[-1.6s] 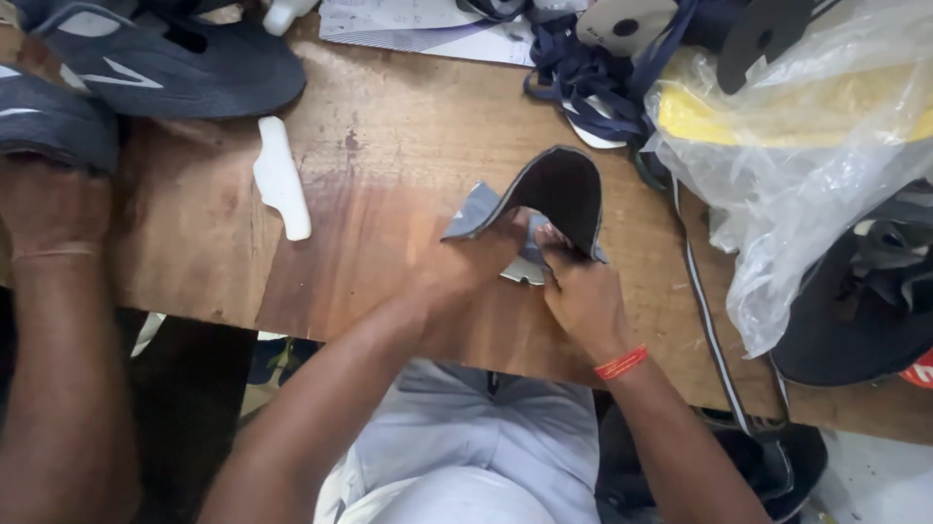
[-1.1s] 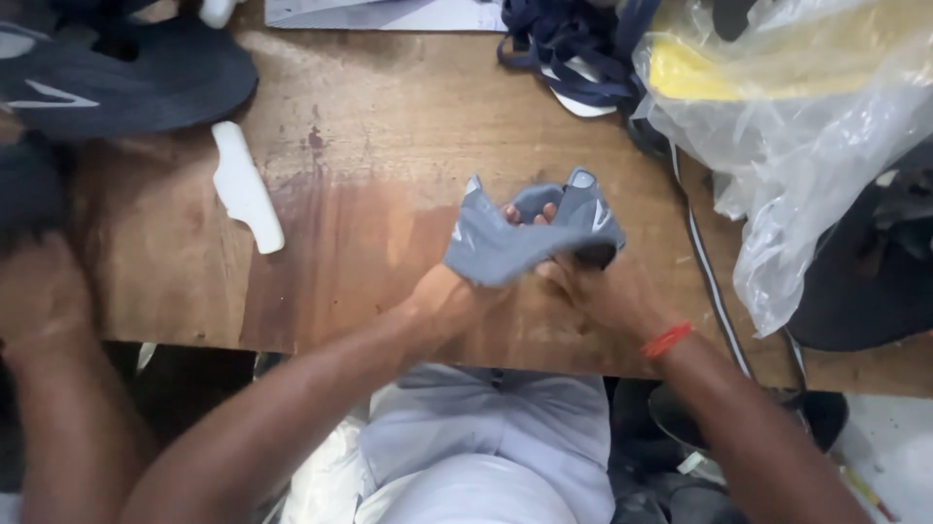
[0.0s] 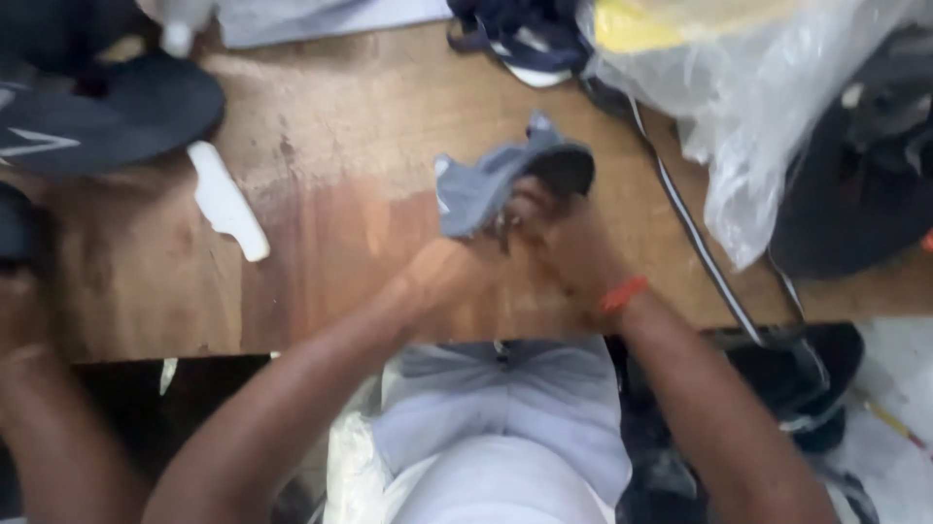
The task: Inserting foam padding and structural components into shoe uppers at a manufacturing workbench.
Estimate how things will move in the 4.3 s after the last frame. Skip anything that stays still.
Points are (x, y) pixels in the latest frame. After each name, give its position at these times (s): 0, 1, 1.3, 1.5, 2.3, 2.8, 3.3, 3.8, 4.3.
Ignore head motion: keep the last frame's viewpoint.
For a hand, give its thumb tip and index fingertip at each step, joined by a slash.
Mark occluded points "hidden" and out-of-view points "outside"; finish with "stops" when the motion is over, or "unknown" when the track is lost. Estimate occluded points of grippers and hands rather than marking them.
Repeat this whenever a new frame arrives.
grey shoe upper with white logo: (507, 178) (419, 165) (442, 195) (444, 188) (460, 158) (443, 157) (465, 174) stops
left hand: (486, 263)/(487, 255) (435, 192)/(439, 170) (462, 215)/(465, 174) (465, 208)/(470, 161) (489, 155)/(500, 141) (474, 146)/(475, 129) (474, 184)/(480, 156) (472, 198)/(475, 155) (464, 194)/(458, 149)
right hand: (515, 226)/(506, 210) (482, 182)/(480, 172) (498, 211)/(483, 178) (497, 222)/(483, 197) (516, 204)/(504, 175) (513, 194)/(509, 178) (508, 216)/(500, 191) (471, 264)/(487, 198) (481, 251)/(486, 196)

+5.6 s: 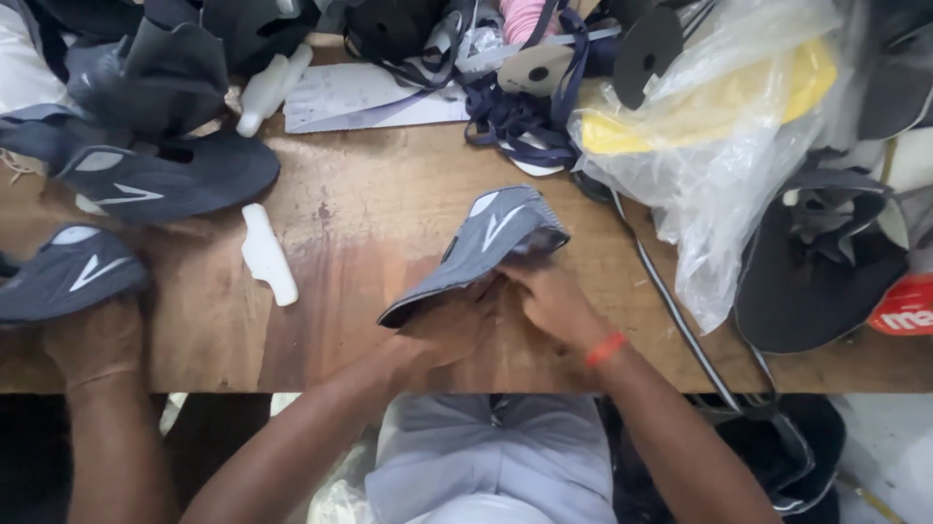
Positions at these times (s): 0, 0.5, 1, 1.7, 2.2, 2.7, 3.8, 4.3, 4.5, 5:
grey shoe upper with white logo: (478, 250) (435, 243) (519, 246) (520, 249) (517, 250) (526, 241) (525, 250) (527, 237) (524, 243) (508, 241)
left hand: (492, 319)/(500, 284) (480, 299)/(491, 259) (464, 269)/(476, 250) (460, 267)/(473, 247) (470, 264)/(476, 243) (473, 285)/(471, 279) (486, 307)/(492, 255) (505, 330)/(497, 273) (497, 335)/(493, 297) (501, 328)/(489, 305)
right hand: (522, 289)/(504, 266) (502, 232)/(481, 205) (500, 263)/(483, 236) (505, 268)/(492, 244) (487, 266)/(494, 228) (507, 256)/(508, 229) (522, 275)/(507, 255) (521, 254)/(506, 240) (498, 269)/(487, 250) (479, 276)/(462, 260)

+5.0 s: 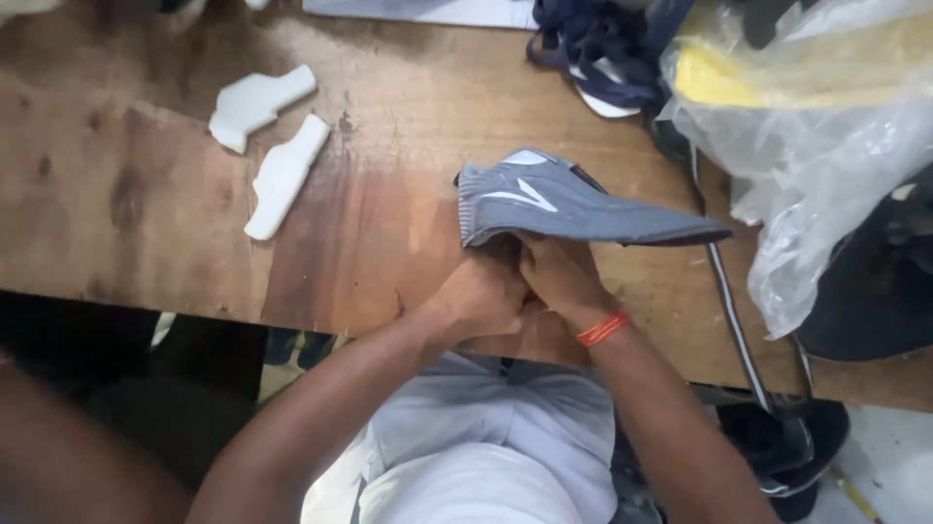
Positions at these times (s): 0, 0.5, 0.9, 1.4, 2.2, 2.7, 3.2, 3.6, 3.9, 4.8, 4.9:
grey shoe upper with white logo: (569, 208) (562, 222) (567, 215) (770, 368) hidden hidden hidden hidden hidden hidden hidden
grey shoe upper with white logo: outside outside outside outside outside (579, 348) (548, 382) (557, 434) (539, 217) (548, 170) (546, 163)
left hand: (548, 308)/(534, 277) (547, 322)/(537, 269) (565, 357)/(553, 334) (652, 326)/(683, 264) outside (516, 309)/(532, 298) (496, 269)/(479, 185) (554, 291)/(596, 264) (590, 337)/(645, 344) (521, 210)/(528, 182) (520, 210)/(522, 190)
right hand: (529, 244)/(511, 223) (532, 237)/(523, 216) (523, 297)/(503, 249) (483, 338)/(467, 310) (535, 327)/(544, 288) (641, 313)/(674, 266) (619, 343)/(632, 293) (610, 339)/(616, 289) (596, 256)/(593, 231) (560, 231)/(565, 198) (549, 227)/(562, 204)

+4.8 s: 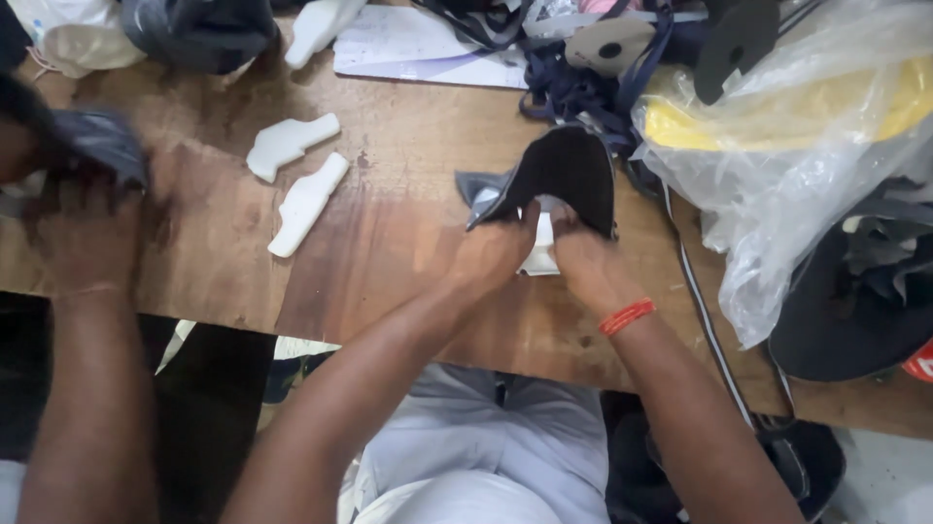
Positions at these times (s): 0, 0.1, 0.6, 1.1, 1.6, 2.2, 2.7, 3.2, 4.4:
grey shoe upper with white logo: (547, 189) (544, 185) (547, 184) (548, 163) (535, 198) (552, 216) (576, 207) (534, 182) (563, 250)
left hand: (522, 227)/(529, 202) (521, 229)/(523, 212) (526, 265)/(532, 226) (544, 253)/(537, 216) (540, 269)/(529, 239) (524, 276)/(544, 236) (530, 221)/(534, 214) (508, 243)/(517, 234) (547, 173)/(554, 136)
right hand: (558, 247)/(562, 217) (547, 243)/(559, 222) (556, 221)/(562, 218) (527, 198)/(550, 202) (539, 222)/(533, 236) (553, 245)/(543, 235) (538, 281)/(534, 254) (548, 260)/(542, 221) (550, 275)/(551, 247)

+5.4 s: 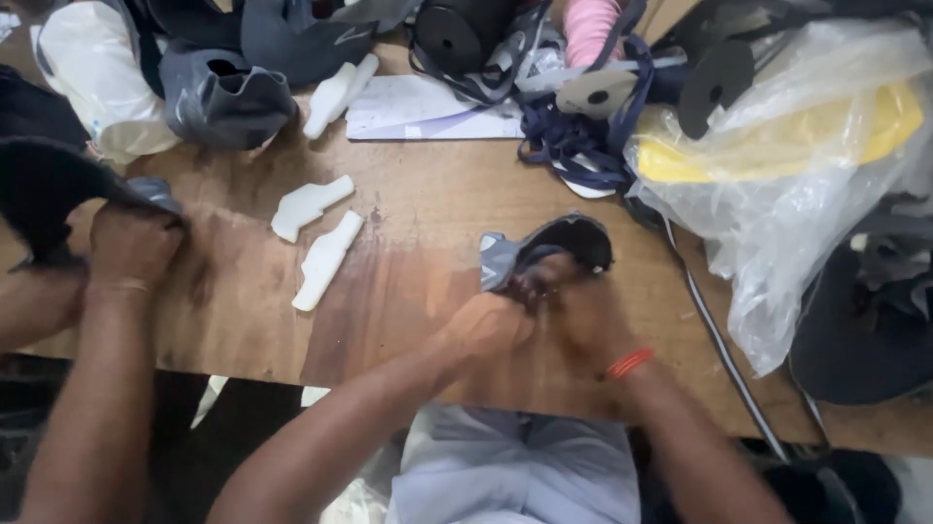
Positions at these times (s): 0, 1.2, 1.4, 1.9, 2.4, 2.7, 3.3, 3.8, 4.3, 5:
grey shoe upper with white logo: (545, 255) (477, 259) (487, 258) (497, 268) (514, 260) (512, 262) (521, 275) (510, 275) (507, 254) (527, 278)
left hand: (521, 321)/(520, 311) (490, 275)/(497, 261) (494, 278)/(500, 263) (511, 289)/(521, 264) (514, 276)/(523, 253) (508, 275)/(514, 249) (520, 284)/(524, 253) (503, 299)/(512, 269) (508, 283)/(513, 248) (522, 322)/(534, 296)
right hand: (545, 290)/(532, 280) (526, 282)/(522, 264) (518, 288)/(527, 280) (531, 304)/(526, 284) (557, 300)/(544, 270) (561, 290)/(545, 266) (553, 314)/(547, 295) (514, 337)/(533, 288) (500, 331)/(516, 280) (534, 291)/(532, 270)

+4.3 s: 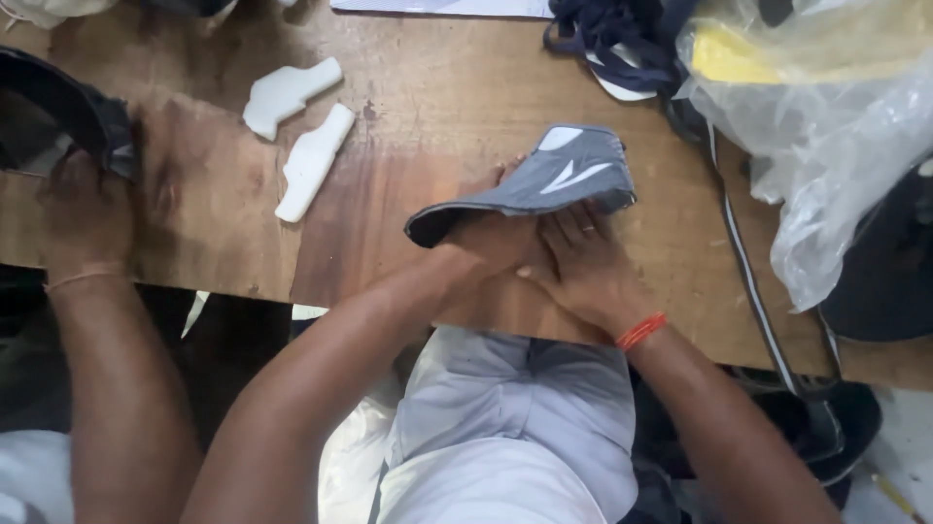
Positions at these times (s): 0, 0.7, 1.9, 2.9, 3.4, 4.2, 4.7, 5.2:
grey shoe upper with white logo: (536, 182) (554, 210) (571, 198) (603, 199) (607, 185) (623, 200) (622, 206) (614, 208)
left hand: (533, 216)/(542, 174) (543, 260)/(560, 231) (542, 225)/(536, 185) (556, 206)/(556, 186) (543, 224)/(542, 213) (566, 252)/(571, 221) (554, 273)/(562, 242) (586, 274)/(576, 225)
right hand: (522, 272)/(545, 213) (562, 226)/(563, 202) (521, 324)/(512, 334) (553, 218)/(577, 180) (587, 192)/(592, 150) (596, 213)/(587, 185) (603, 220)/(588, 198) (592, 286)/(574, 260)

